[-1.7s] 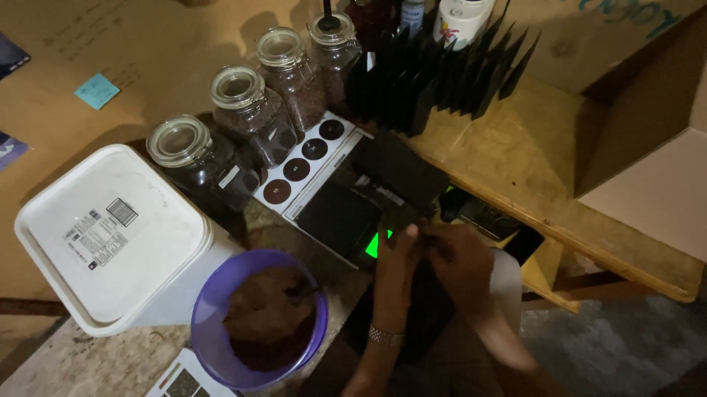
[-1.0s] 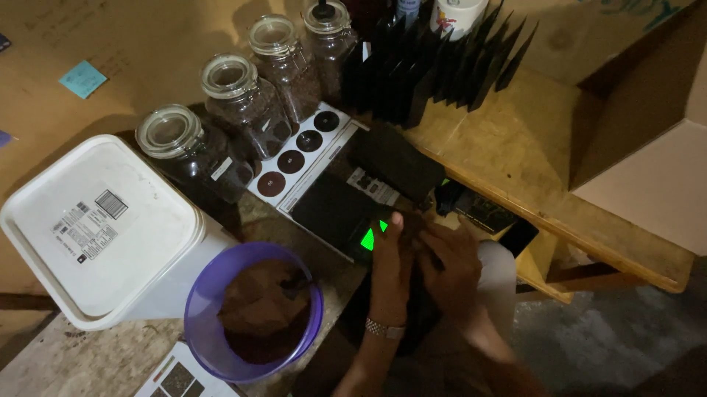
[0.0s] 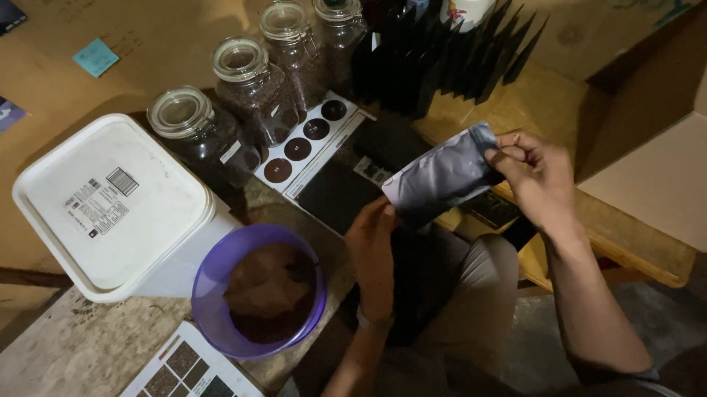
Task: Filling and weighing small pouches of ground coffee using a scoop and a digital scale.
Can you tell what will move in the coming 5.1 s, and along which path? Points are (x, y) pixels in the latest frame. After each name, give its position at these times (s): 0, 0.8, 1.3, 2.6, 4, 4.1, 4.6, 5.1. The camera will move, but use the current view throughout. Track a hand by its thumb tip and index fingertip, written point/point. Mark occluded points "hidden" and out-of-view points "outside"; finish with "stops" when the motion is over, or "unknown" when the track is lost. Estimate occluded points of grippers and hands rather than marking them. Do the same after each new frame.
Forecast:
black foil pouch: (442, 176) (439, 176) (436, 179) (231, 225) (141, 328) (139, 328) (115, 341) (119, 346)
metal spoon: (300, 269) (300, 269) (300, 269) hidden (250, 260) (249, 260) (272, 288) (269, 276)
left hand: (389, 205)/(391, 197) (390, 214)/(379, 209) (388, 208)/(389, 213) (249, 262)/(240, 222) (217, 309)/(124, 317) (213, 312)/(125, 318) (168, 330)/(126, 323) (131, 337)/(146, 325)
right hand: (489, 156)/(486, 149) (488, 154)/(488, 149) (486, 156)/(483, 162) (309, 252)/(307, 224) (262, 261)/(264, 259) (261, 260)/(260, 257) (282, 281)/(286, 279) (277, 274)/(287, 275)

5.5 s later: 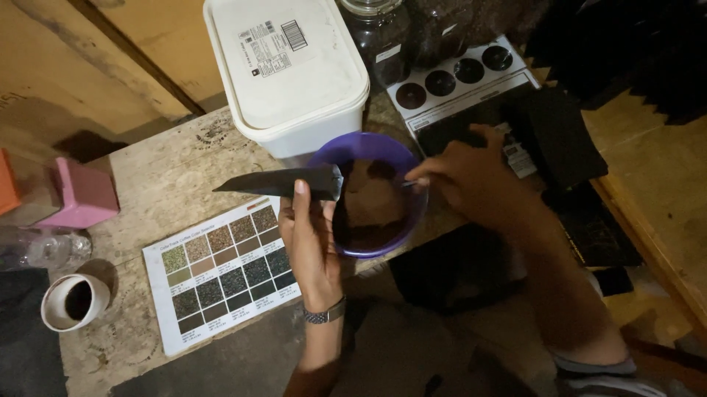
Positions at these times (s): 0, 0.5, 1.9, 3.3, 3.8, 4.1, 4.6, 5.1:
black foil pouch: (282, 183) (292, 183) (276, 196) (286, 190) (315, 187) (329, 189) (281, 195) (274, 199)
metal spoon: (398, 182) (390, 177) (393, 154) (401, 177) (401, 169) (399, 165) (396, 158) (368, 214)
left hand: (306, 184)/(303, 178) (311, 177)/(311, 179) (281, 186)/(291, 193) (303, 180)/(295, 180) (345, 175)/(327, 175) (347, 183)/(326, 182) (288, 184)/(289, 184) (279, 188)/(289, 193)
right hand: (420, 178)/(415, 182) (412, 174)/(400, 175) (410, 155)/(407, 148) (418, 169)/(419, 170) (411, 164)/(410, 163) (374, 184)/(379, 175) (410, 163)/(412, 152) (373, 217)/(385, 213)

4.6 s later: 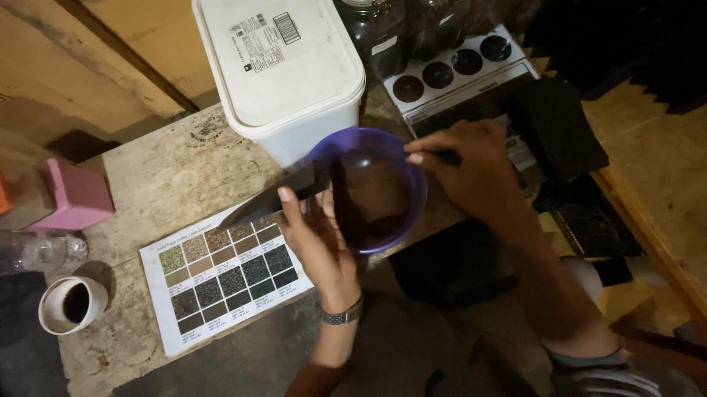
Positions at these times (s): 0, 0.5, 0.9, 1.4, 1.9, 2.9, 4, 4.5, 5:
black foil pouch: (276, 196) (269, 200) (267, 193) (281, 188) (297, 184) (294, 194) (371, 175) (373, 183) (370, 182)
metal spoon: (393, 156) (366, 211) (372, 204) (397, 178) (394, 169) (400, 161) (393, 209) stops
left hand: (283, 185)/(284, 184) (273, 189)/(284, 193) (278, 187)/(283, 188) (309, 176)/(294, 173) (321, 170)/(303, 173) (295, 189)/(300, 183) (335, 185)/(316, 171) (348, 179)/(344, 175) (333, 176)/(329, 173)
right hand: (408, 160)/(409, 149) (371, 214)/(383, 210) (388, 206)/(389, 212) (422, 170)/(421, 167) (413, 166)/(414, 157) (434, 161)/(426, 151) (410, 148)/(413, 144) (394, 159)/(396, 154) (406, 157)/(405, 150)

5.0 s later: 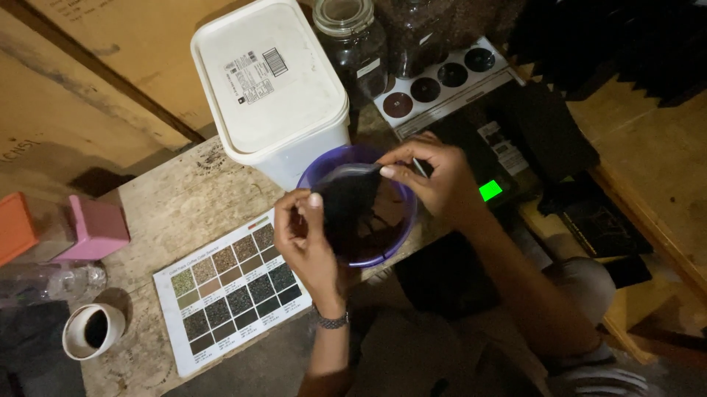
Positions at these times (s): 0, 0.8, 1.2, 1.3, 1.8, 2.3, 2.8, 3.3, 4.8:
black foil pouch: (350, 195) (344, 184) (342, 184) (344, 185) (351, 184) (435, 128) (461, 137) stops
left hand: (315, 193)/(312, 190) (334, 208)/(285, 189) (330, 208)/(298, 183) (328, 210)/(278, 189) (337, 210)/(306, 178) (347, 198)/(311, 173) (355, 198)/(319, 172) (361, 196)/(304, 173) (377, 191)/(332, 166)
right hand: (381, 170)/(381, 164) (374, 171)/(376, 165) (375, 167)/(375, 161) (375, 168)/(375, 161) (382, 161)/(382, 155) (485, 104)/(492, 103) (506, 114)/(507, 108) (504, 119)/(508, 113) (546, 162)/(544, 157)

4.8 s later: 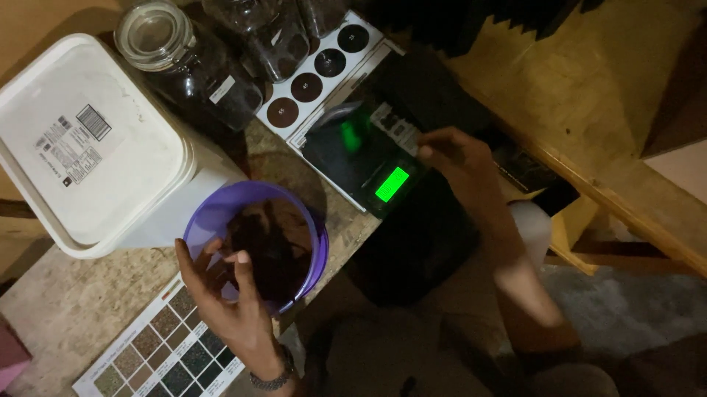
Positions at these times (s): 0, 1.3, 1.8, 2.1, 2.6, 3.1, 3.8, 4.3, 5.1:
black foil pouch: (342, 138) (342, 138) (342, 138) (342, 138) (342, 138) (341, 139) (254, 211) (130, 294) (129, 325)
left hand: (238, 254)/(176, 242) (235, 253)/(174, 239) (238, 254)/(179, 239) (237, 253)/(178, 241) (238, 254)/(172, 243) (236, 256)/(186, 237) (163, 258)/(235, 197) (71, 369)/(93, 294) (79, 363)/(99, 330)
right hand: (421, 151)/(420, 144) (408, 157)/(406, 151) (405, 151)/(405, 145) (391, 126)/(389, 109) (365, 117)/(358, 93) (365, 112)/(363, 106) (265, 203)/(255, 209) (228, 272)/(222, 261) (266, 247)/(280, 239)

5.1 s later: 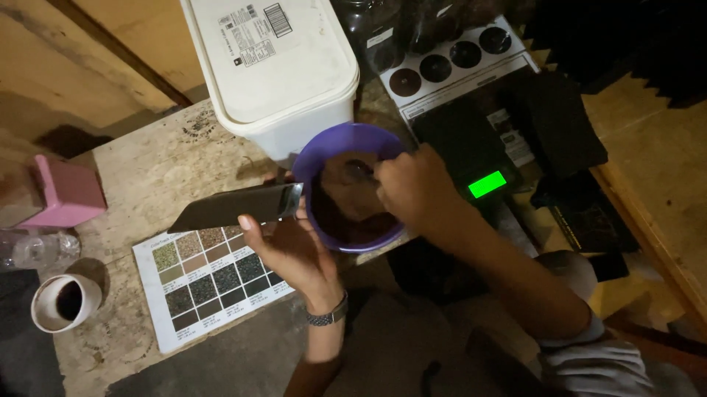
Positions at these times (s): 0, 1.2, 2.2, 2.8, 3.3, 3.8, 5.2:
black foil pouch: (241, 207) (242, 204) (285, 180) (289, 185) (342, 174) (378, 161) (474, 113)
metal spoon: (366, 173) (357, 175) (394, 169) (385, 161) (400, 173) (413, 184) (413, 184)
left hand: (241, 210)/(253, 193) (240, 203)/(252, 187) (305, 181)/(282, 164) (282, 190)/(298, 161) (321, 182)/(340, 149) (345, 174)/(347, 172) (362, 172)/(352, 155)
right hand: (378, 189)/(391, 188) (378, 175)/(373, 178) (434, 172)/(420, 169) (432, 158)/(425, 149) (412, 173)/(412, 161) (426, 134)/(427, 134) (551, 88)/(551, 87)

